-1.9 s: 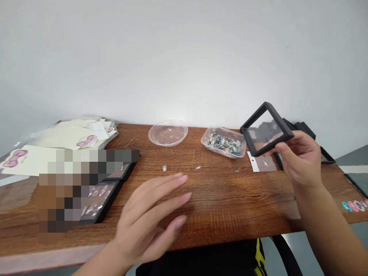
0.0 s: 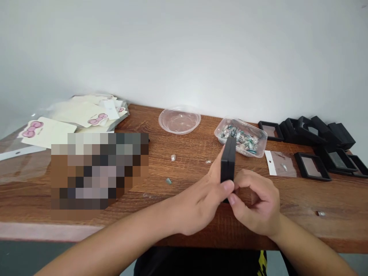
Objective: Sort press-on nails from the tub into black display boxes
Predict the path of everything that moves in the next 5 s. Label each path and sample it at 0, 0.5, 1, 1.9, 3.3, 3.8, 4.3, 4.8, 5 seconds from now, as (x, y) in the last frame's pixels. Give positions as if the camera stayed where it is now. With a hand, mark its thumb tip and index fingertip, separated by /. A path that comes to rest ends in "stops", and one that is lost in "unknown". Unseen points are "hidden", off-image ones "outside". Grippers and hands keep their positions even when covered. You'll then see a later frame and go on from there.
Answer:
black hinged display box with clear windows: (228, 167) (254, 164) (256, 175) (248, 185) (229, 168) (239, 174) (243, 177) (239, 171) (237, 171)
left hand: (235, 186)/(247, 157) (243, 192)/(246, 182) (251, 214)/(249, 188) (242, 214)/(255, 179) (231, 171)/(229, 173) (237, 181)/(245, 166) (245, 207)/(252, 168) (234, 186)/(240, 172) (231, 188)/(236, 176)
right hand: (229, 193)/(231, 198) (246, 186)/(244, 183) (264, 180)/(253, 189) (263, 173)/(253, 191) unknown

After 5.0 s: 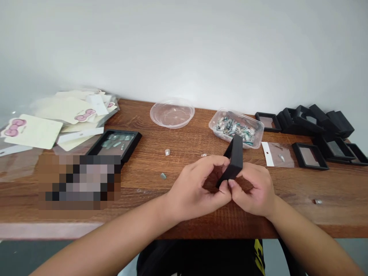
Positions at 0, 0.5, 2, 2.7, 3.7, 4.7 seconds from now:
black hinged display box with clear windows: (231, 163) (234, 164) (232, 168) (230, 158) (231, 154) (235, 156)
left hand: (225, 180)/(229, 167) (222, 180)/(228, 168) (225, 187)/(228, 175) (226, 177)/(233, 164) (207, 155)/(209, 135) (228, 162)/(232, 157)
right hand: (230, 180)/(228, 185) (228, 176)/(229, 186) (228, 179)/(231, 189) (235, 173)/(229, 176) (266, 160)/(262, 168) (264, 162)/(264, 163)

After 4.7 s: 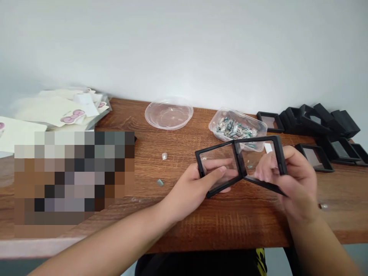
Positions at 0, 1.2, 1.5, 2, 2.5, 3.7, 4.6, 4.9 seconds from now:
black hinged display box with clear windows: (239, 163) (246, 191) stops
glittery pink press-on nail: hidden hidden hidden hidden (248, 126) (253, 124) (252, 124) (255, 118)
left hand: (232, 169)/(235, 162) (243, 228)/(253, 204) (244, 234)/(253, 205) stops
right hand: (274, 172)/(273, 172) (272, 152)/(267, 140) (239, 138)/(240, 138) (237, 134)/(240, 138) (248, 123)/(251, 127) (255, 122)/(257, 122) (252, 124)/(247, 122) (256, 120)/(253, 117)

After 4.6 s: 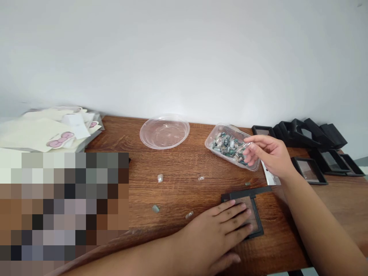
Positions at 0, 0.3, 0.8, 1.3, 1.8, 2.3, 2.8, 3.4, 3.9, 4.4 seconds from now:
black hinged display box with clear windows: (245, 212) (245, 212) (235, 201) (233, 203) (233, 203) (232, 203) (233, 202) (232, 202) (233, 202) (236, 204)
glittery pink press-on nail: (249, 145) (251, 139) (282, 172) (233, 207) (231, 208) (228, 211) (228, 210) (226, 209) (230, 209) (235, 211)
left hand: (241, 260)/(255, 227) (243, 260)/(254, 226) (247, 257)/(252, 221) (244, 257)/(245, 252) (244, 256)/(245, 250) (243, 257)/(247, 250) (242, 254)/(242, 250) (241, 253)/(242, 249) (240, 254)/(240, 251) (241, 255)/(239, 253)
right hand: (249, 146)/(244, 142) (253, 141)/(250, 137) (277, 174)/(277, 164) (235, 212)/(231, 204) (235, 208)/(230, 210) (231, 217)/(226, 210) (231, 212)/(226, 206) (229, 208)/(236, 213) (236, 212)/(227, 204) (240, 212)/(235, 210)

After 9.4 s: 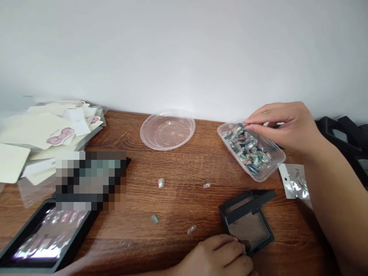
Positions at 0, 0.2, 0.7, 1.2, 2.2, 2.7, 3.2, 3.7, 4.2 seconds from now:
glossy mauve press-on nail: (244, 125) (255, 141) hidden (255, 260) (256, 261) (257, 261) (253, 253) (258, 258) (265, 242)
left hand: (256, 274)/(251, 271) outside outside outside outside outside (254, 270)/(258, 269) (253, 275)/(257, 273) outside
right hand: (249, 127)/(244, 129) (256, 142)/(254, 147) unknown

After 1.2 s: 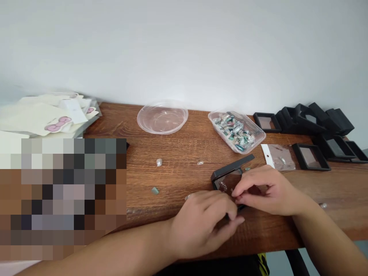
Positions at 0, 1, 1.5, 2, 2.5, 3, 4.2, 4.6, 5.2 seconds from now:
glossy mauve press-on nail: (235, 199) (236, 198) (236, 197) (232, 190) (236, 192) (242, 185) (226, 182) stops
left hand: (240, 217)/(234, 220) (233, 209)/(238, 211) (235, 209)/(240, 211) (234, 203)/(236, 203) (232, 205)/(236, 205) (236, 212)/(236, 216) (240, 240)/(243, 239) stops
right hand: (236, 199)/(233, 202) (235, 199)/(226, 200) (235, 204)/(227, 203) (232, 213)/(227, 189) (233, 210)/(227, 187) (241, 194)/(235, 178) (228, 183)/(236, 187) (229, 183)/(237, 186) (249, 163)/(249, 168)

